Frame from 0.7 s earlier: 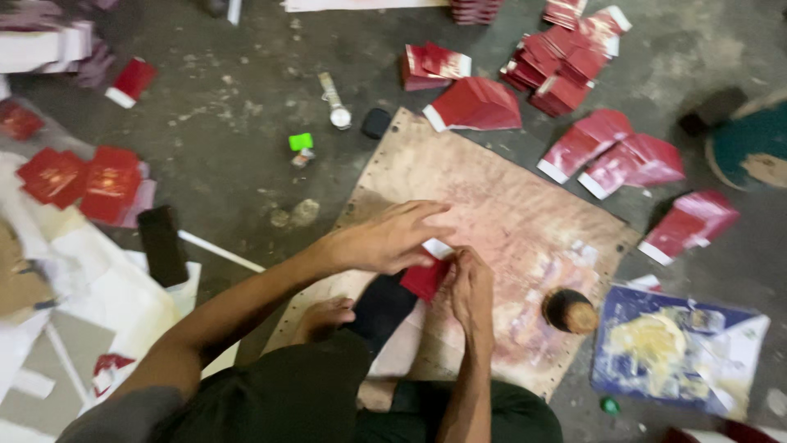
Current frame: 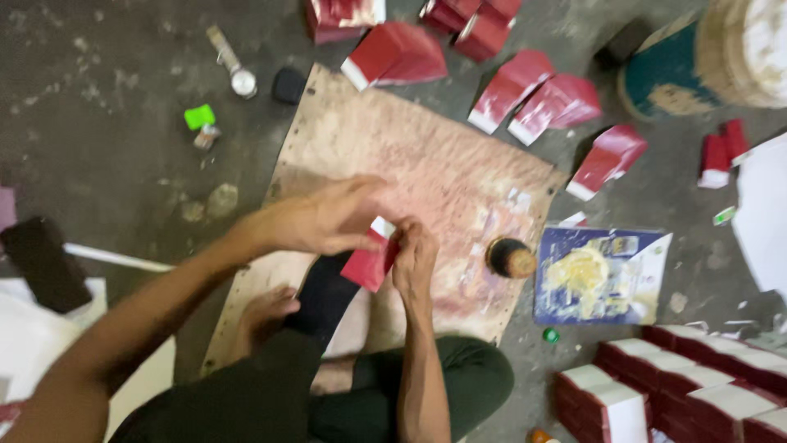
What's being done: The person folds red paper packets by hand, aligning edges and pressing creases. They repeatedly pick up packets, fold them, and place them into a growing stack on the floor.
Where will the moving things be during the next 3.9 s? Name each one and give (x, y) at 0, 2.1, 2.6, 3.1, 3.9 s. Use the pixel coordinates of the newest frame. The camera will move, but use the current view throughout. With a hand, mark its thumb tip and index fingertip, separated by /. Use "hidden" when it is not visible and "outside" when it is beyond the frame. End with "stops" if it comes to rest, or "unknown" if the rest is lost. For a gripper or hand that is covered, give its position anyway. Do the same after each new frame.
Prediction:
red paper packet with white flap: (371, 260) hidden hidden (399, 77) (373, 266)
right hand: (416, 223)/(396, 234) (372, 224)/(385, 202) (365, 236)/(376, 213) (365, 239)/(377, 215) (372, 250)/(380, 216)

